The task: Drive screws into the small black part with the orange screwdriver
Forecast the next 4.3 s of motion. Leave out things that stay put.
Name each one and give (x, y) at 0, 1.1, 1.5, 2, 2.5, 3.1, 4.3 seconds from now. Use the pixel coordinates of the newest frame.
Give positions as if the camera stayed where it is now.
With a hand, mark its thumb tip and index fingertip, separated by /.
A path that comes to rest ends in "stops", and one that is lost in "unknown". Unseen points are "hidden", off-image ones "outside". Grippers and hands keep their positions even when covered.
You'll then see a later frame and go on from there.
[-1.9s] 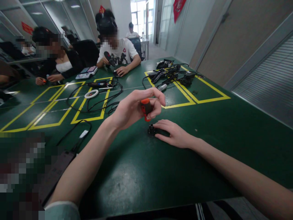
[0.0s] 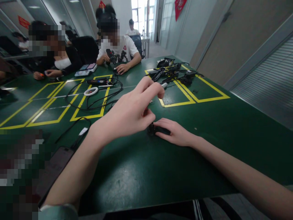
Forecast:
left hand: (148, 109)/(163, 102) (160, 109)/(168, 99) (152, 111)/(169, 98) (157, 113)/(164, 100) (152, 115)/(160, 101) (158, 114)/(166, 101) (151, 117)/(165, 95)
right hand: (155, 134)/(150, 128) (156, 134)/(150, 128) (156, 134)/(150, 128) (156, 134)/(151, 129) (156, 132)/(152, 129) (157, 133)/(157, 136) (156, 135)/(156, 138)

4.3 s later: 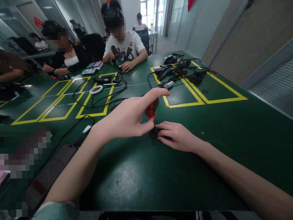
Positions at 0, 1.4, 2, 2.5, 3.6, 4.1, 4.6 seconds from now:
left hand: (152, 119)/(168, 96) (152, 114)/(175, 89) (154, 113)/(169, 98) (148, 116)/(169, 99) (164, 73)/(147, 113) (168, 91)/(163, 101) (163, 75)/(158, 99)
right hand: (158, 137)/(157, 140) (157, 137)/(157, 139) (157, 137)/(156, 139) (157, 137)/(156, 138) (157, 136)/(157, 134) (154, 134)/(149, 126) (154, 133)/(150, 128)

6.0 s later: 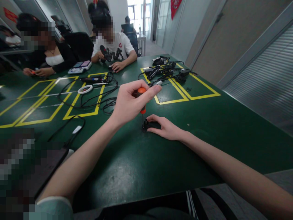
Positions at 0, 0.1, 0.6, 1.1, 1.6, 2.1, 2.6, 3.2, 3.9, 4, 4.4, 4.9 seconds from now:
orange and black screwdriver: (142, 103) (143, 104) (144, 101) (147, 105) (145, 99) (142, 100) (145, 99) (144, 99) (147, 99) stops
left hand: (162, 87)/(149, 100) (162, 88)/(150, 100) (150, 104)/(159, 98) (156, 105)/(152, 103) (152, 99)/(147, 101) (152, 95)/(153, 92) (151, 99)/(155, 93) (151, 100)/(159, 87) (151, 101)/(159, 90) (151, 101)/(159, 89) (155, 104)/(161, 88) (153, 103)/(161, 86)
right hand: (147, 130)/(145, 124) (147, 130)/(145, 123) (146, 133)/(145, 123) (147, 130)/(143, 123) (144, 132)/(147, 125) (145, 128)/(144, 124) (145, 128)/(146, 125) (146, 129)/(145, 117) (145, 130)/(146, 123) stops

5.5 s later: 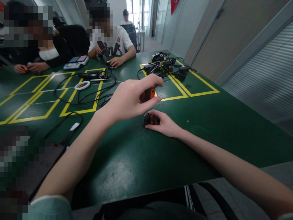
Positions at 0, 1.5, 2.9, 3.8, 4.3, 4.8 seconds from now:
left hand: (155, 99)/(161, 87) (153, 100)/(162, 81) (151, 102)/(166, 79) (150, 103)/(167, 85) (149, 104)/(163, 86) (156, 84)/(166, 81)

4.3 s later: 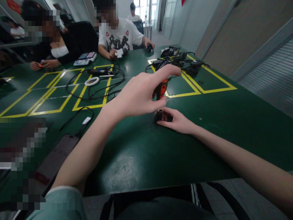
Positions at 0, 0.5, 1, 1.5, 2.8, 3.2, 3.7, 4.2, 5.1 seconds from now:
orange and black screwdriver: (161, 91) (160, 92) (161, 91) (162, 87) (164, 92) (162, 94) (163, 92) (165, 92) (145, 111)
left hand: (163, 98)/(178, 80) (171, 77)/(182, 74) (170, 68)/(176, 85) (167, 96)/(173, 62) (161, 107)/(175, 74) (161, 110)/(173, 86) (164, 109)/(169, 92) (163, 111)/(165, 100) (142, 119)/(147, 103)

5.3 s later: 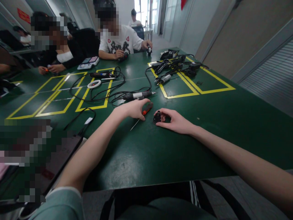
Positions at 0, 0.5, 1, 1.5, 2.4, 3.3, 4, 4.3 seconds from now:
orange and black screwdriver: (145, 112) (143, 114) (143, 114) (143, 114) (143, 114) (149, 100) (172, 103) (185, 92)
left hand: (142, 120)/(149, 102) (155, 120)/(159, 113) (155, 122)/(157, 117) (154, 123)/(156, 119) (147, 117)/(155, 114) (147, 105)/(147, 102) (151, 101)/(156, 104) (165, 124)/(160, 115)
right hand: (156, 124)/(155, 118) (156, 123)/(157, 120) (156, 125)/(160, 123) (156, 125)/(161, 125) (157, 123)/(154, 119) (158, 117)/(155, 109) (169, 105)/(168, 101) (180, 92)/(184, 91)

